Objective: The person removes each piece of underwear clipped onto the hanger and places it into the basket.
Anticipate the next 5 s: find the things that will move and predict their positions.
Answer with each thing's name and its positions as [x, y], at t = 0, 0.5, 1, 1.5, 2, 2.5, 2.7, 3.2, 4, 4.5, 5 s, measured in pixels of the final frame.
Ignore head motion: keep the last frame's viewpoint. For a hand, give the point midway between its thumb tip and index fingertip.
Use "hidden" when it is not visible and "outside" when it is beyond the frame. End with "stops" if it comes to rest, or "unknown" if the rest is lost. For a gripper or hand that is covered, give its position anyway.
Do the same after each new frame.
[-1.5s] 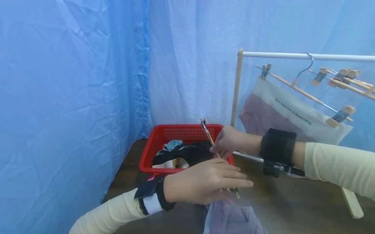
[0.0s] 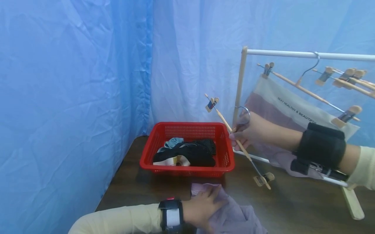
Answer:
wooden clip hanger: [237, 141] [244, 142] [251, 149] [254, 147] [256, 147] [257, 146] [259, 147] [257, 145] [256, 144] [257, 145] [258, 146]
lilac underwear: [232, 215] [231, 214] [229, 213] [229, 214] [231, 213] [228, 206] [223, 197] [213, 155] [199, 122] [191, 120] [184, 132]
left hand: [221, 216] [219, 213] [219, 206] [218, 203] [217, 200] [222, 186] [219, 172] [203, 136] [183, 104] [179, 103] [177, 117]
right hand: [227, 138] [235, 141] [242, 148] [244, 147] [246, 147] [248, 147] [249, 147] [248, 145] [248, 144] [249, 146] [249, 147]

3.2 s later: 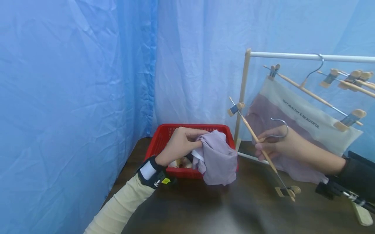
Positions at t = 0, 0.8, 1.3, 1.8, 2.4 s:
lilac underwear: [216, 157] [202, 124] [194, 122] [187, 134] [187, 142]
left hand: [206, 137] [186, 106] [182, 105] [181, 118] [181, 135]

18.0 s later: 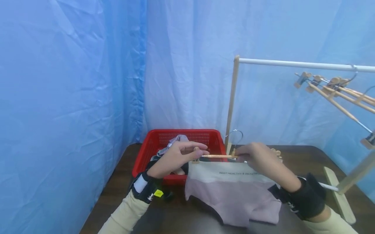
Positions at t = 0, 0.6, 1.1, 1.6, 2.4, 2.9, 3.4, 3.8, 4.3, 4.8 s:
mauve underwear with white lettered waistband: [233, 192] [226, 187] [228, 187] [228, 186] [227, 186] [227, 186] [228, 187] [229, 188] [231, 198] [231, 199]

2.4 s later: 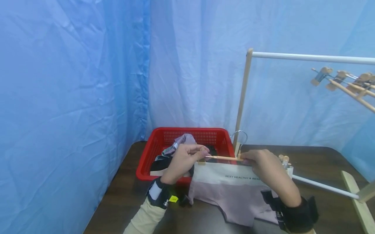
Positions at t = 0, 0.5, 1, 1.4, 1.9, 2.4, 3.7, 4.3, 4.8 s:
wooden clip hanger: [238, 159] [239, 160] [240, 160] [240, 161] [240, 161] [239, 161] [234, 170] [231, 171] [228, 174]
mauve underwear with white lettered waistband: [236, 192] [237, 192] [237, 193] [239, 194] [241, 205] [241, 206] [246, 210] [247, 212] [239, 215]
left hand: [208, 150] [208, 150] [208, 151] [209, 152] [208, 153] [206, 153] [201, 154] [198, 150] [195, 139]
right hand: [240, 161] [240, 162] [240, 163] [241, 163] [240, 165] [238, 164] [233, 176] [230, 176] [224, 177]

